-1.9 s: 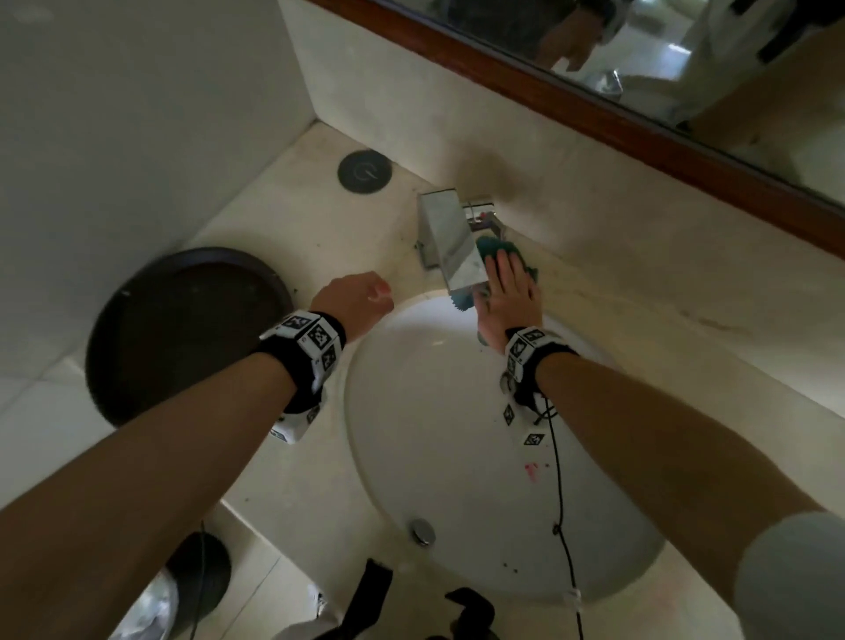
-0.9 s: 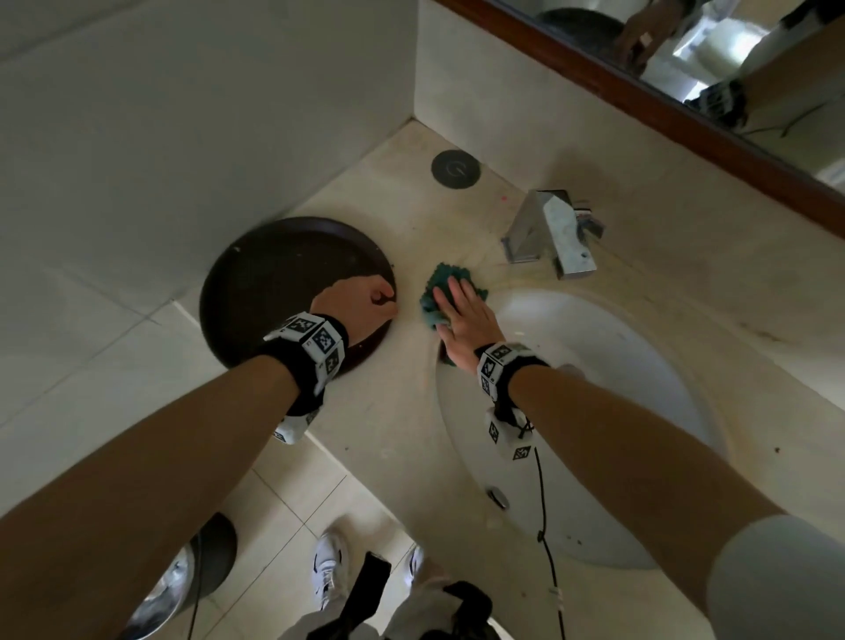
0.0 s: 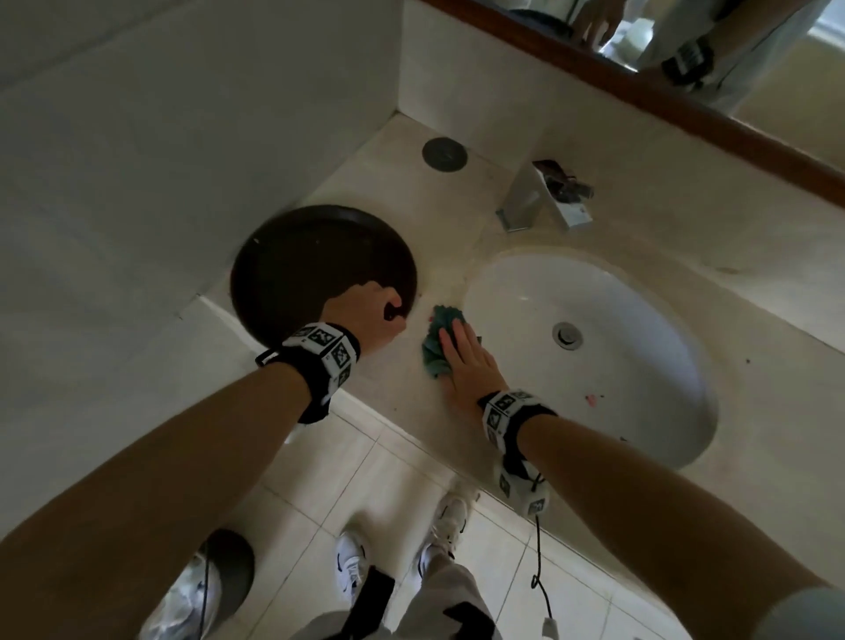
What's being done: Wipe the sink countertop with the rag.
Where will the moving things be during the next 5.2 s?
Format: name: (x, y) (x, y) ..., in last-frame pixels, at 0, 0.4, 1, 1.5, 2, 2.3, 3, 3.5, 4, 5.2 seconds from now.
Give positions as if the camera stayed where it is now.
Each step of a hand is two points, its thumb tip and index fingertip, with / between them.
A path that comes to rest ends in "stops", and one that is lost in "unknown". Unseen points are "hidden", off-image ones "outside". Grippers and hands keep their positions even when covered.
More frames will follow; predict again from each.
green rag: (442, 337) (440, 341) (581, 467) (683, 466) (728, 426) (713, 464) (568, 475) (449, 362) (444, 300) (477, 391)
left hand: (403, 314)/(399, 301) (413, 322)/(408, 305) (513, 387)/(514, 365) (592, 405)/(588, 385) (621, 389)/(614, 372) (600, 397)/(594, 378) (486, 369)/(491, 348) (411, 303)/(411, 271) (393, 286)/(388, 256) (466, 326)/(469, 299)
right hand: (441, 367)/(445, 328) (441, 375)/(442, 333) (559, 482)/(560, 436) (660, 486)/(659, 442) (700, 441)/(706, 409) (675, 469)/(696, 441) (530, 479)/(553, 441) (421, 396)/(425, 353) (413, 331)/(413, 295) (478, 396)/(481, 388)

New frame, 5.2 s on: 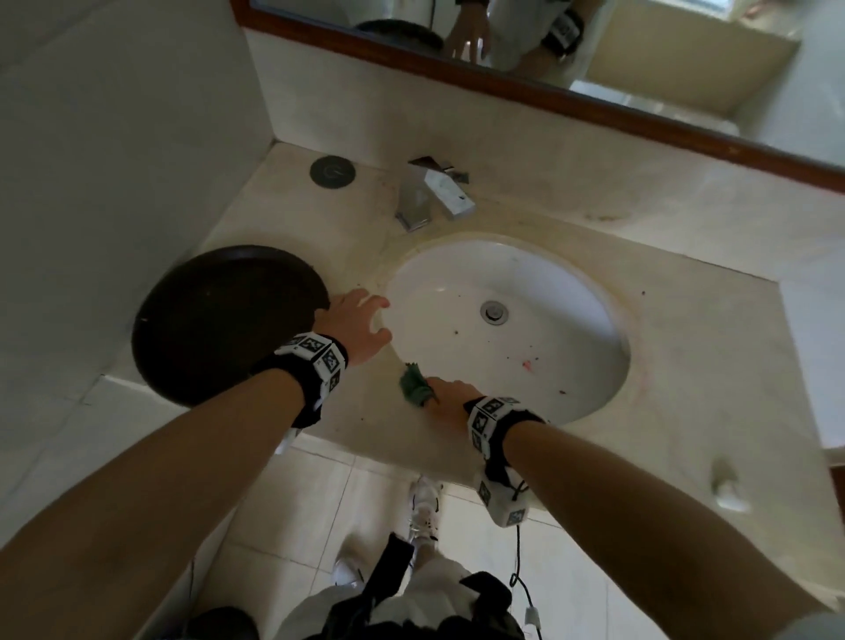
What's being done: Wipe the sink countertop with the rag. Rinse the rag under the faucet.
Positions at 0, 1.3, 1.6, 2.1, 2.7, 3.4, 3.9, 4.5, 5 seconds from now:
green rag: (417, 387) (487, 275) (456, 260) (441, 262) (448, 261) (463, 272) (448, 277) (425, 281) (438, 277)
left hand: (387, 329)/(386, 302) (466, 246)/(461, 253) (449, 241)/(445, 244) (435, 236)/(427, 240) (446, 226)/(440, 221) (462, 229)/(451, 250) (454, 255)/(443, 241) (421, 237)/(419, 234) (439, 250)/(427, 249)
right hand: (418, 392)/(422, 383) (478, 249)/(474, 264) (473, 192)/(472, 211) (469, 176)/(465, 192) (469, 195)/(468, 211) (470, 256)/(469, 259) (486, 227)/(482, 230) (432, 258)/(438, 261) (458, 226)/(457, 232)

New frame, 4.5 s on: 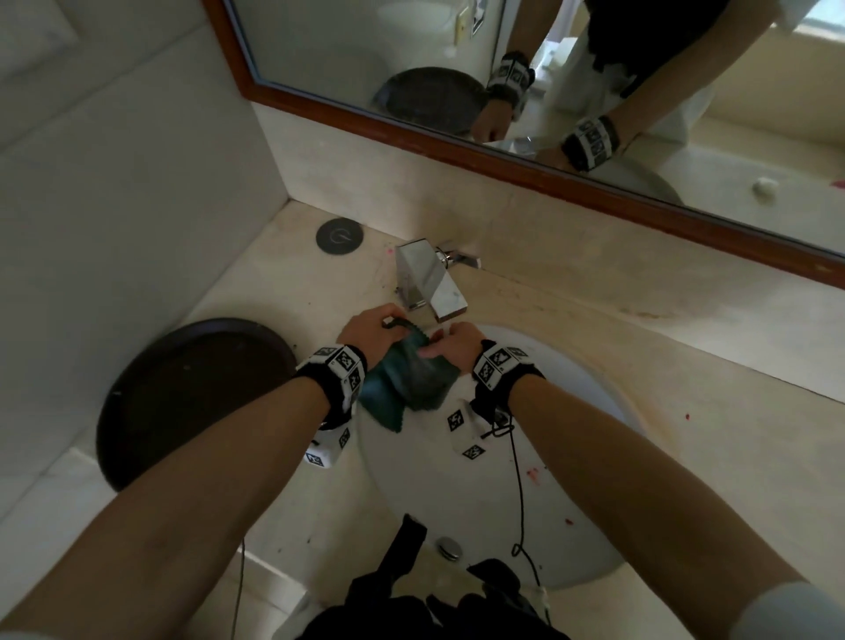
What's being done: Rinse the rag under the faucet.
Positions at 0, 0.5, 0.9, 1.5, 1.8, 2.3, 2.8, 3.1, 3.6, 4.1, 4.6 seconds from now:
green rag: (407, 377) (424, 372) (488, 352) (439, 355) (403, 356) (433, 354) (492, 353) (456, 365) (428, 397) (442, 388) (448, 383)
left hand: (407, 329)/(406, 323) (426, 345)/(416, 337) (448, 347)/(442, 331) (398, 320)/(393, 321) (352, 319)/(342, 318) (383, 315)/(375, 317) (436, 319)/(433, 316) (421, 323)/(413, 329) (418, 354)/(424, 349) (417, 375)/(441, 344) (454, 387)/(454, 365)
right hand: (418, 352)/(427, 354) (452, 317)/(453, 321) (524, 320)/(527, 324) (490, 316)/(492, 312) (448, 320)/(456, 319) (489, 313)/(496, 314) (546, 315)/(552, 322) (507, 321)/(513, 326) (435, 356)/(433, 355) (448, 357)/(443, 345) (462, 363)/(454, 353)

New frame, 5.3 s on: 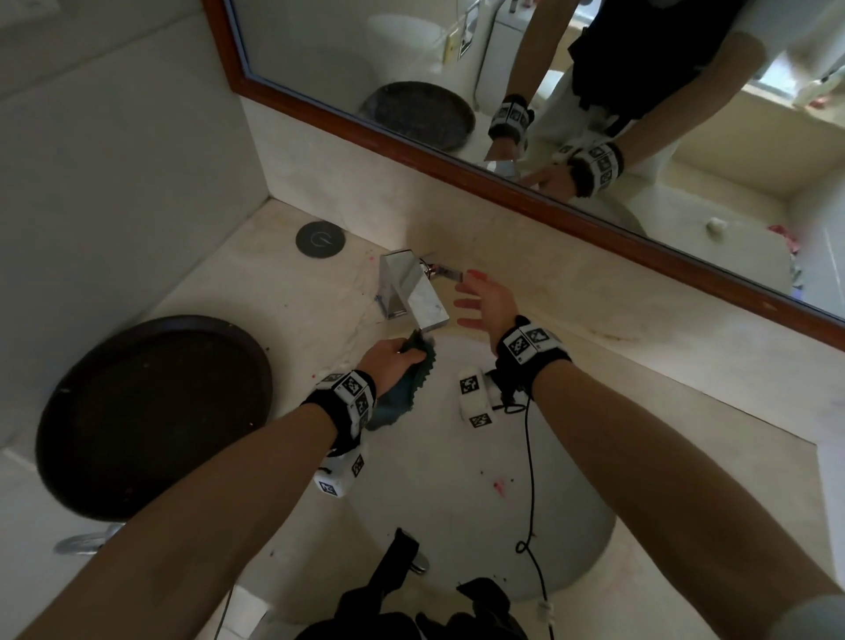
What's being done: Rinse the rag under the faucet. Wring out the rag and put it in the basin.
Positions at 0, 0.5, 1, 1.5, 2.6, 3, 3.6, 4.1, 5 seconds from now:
green rag: (405, 381) (401, 380) (409, 401) (475, 413) (475, 378) (483, 388) (462, 372) (467, 378) (462, 398)
left hand: (423, 352)/(418, 359) (416, 356)/(413, 352) (437, 393)/(416, 341) (469, 454)/(456, 454) (481, 354)/(462, 384) (485, 371)/(444, 389) (475, 347)/(476, 380) (469, 356)/(442, 383) (462, 374)/(425, 393)
right hand: (465, 277)/(465, 275) (457, 280)/(452, 287) (431, 363)/(427, 368) (524, 363)/(518, 369) (493, 354)/(484, 392) (474, 374)/(473, 390) (492, 343)/(477, 337) (471, 365)/(478, 375) (460, 388)/(465, 405)

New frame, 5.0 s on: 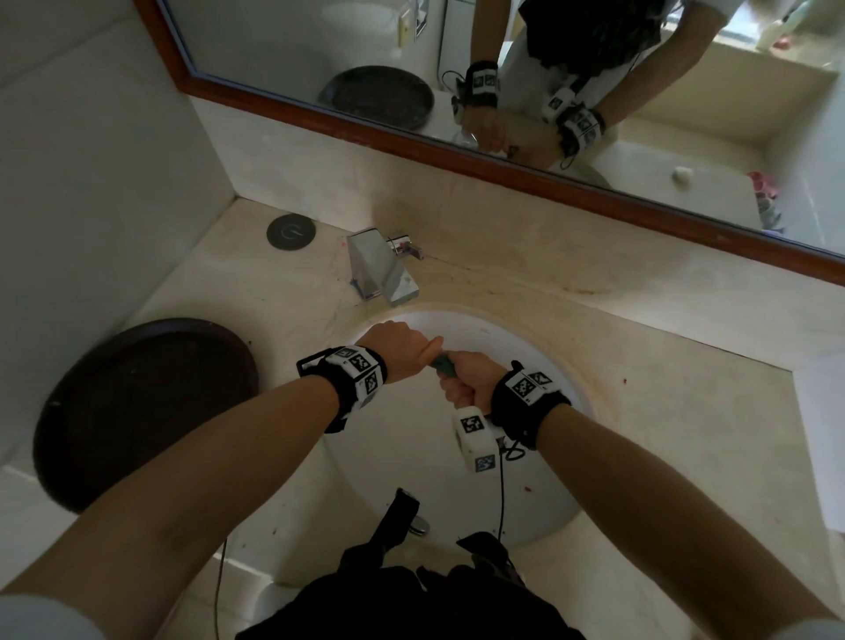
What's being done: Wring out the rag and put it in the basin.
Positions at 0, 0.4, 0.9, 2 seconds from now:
green rag: (442, 364) (452, 366) (466, 375) (322, 393)
left hand: (440, 341)/(406, 364) (449, 341)/(412, 361) (450, 347)/(414, 368) (285, 385)/(287, 375)
right hand: (440, 356)/(446, 371) (449, 362)/(456, 373) (471, 354)/(468, 376) (341, 388)/(349, 399)

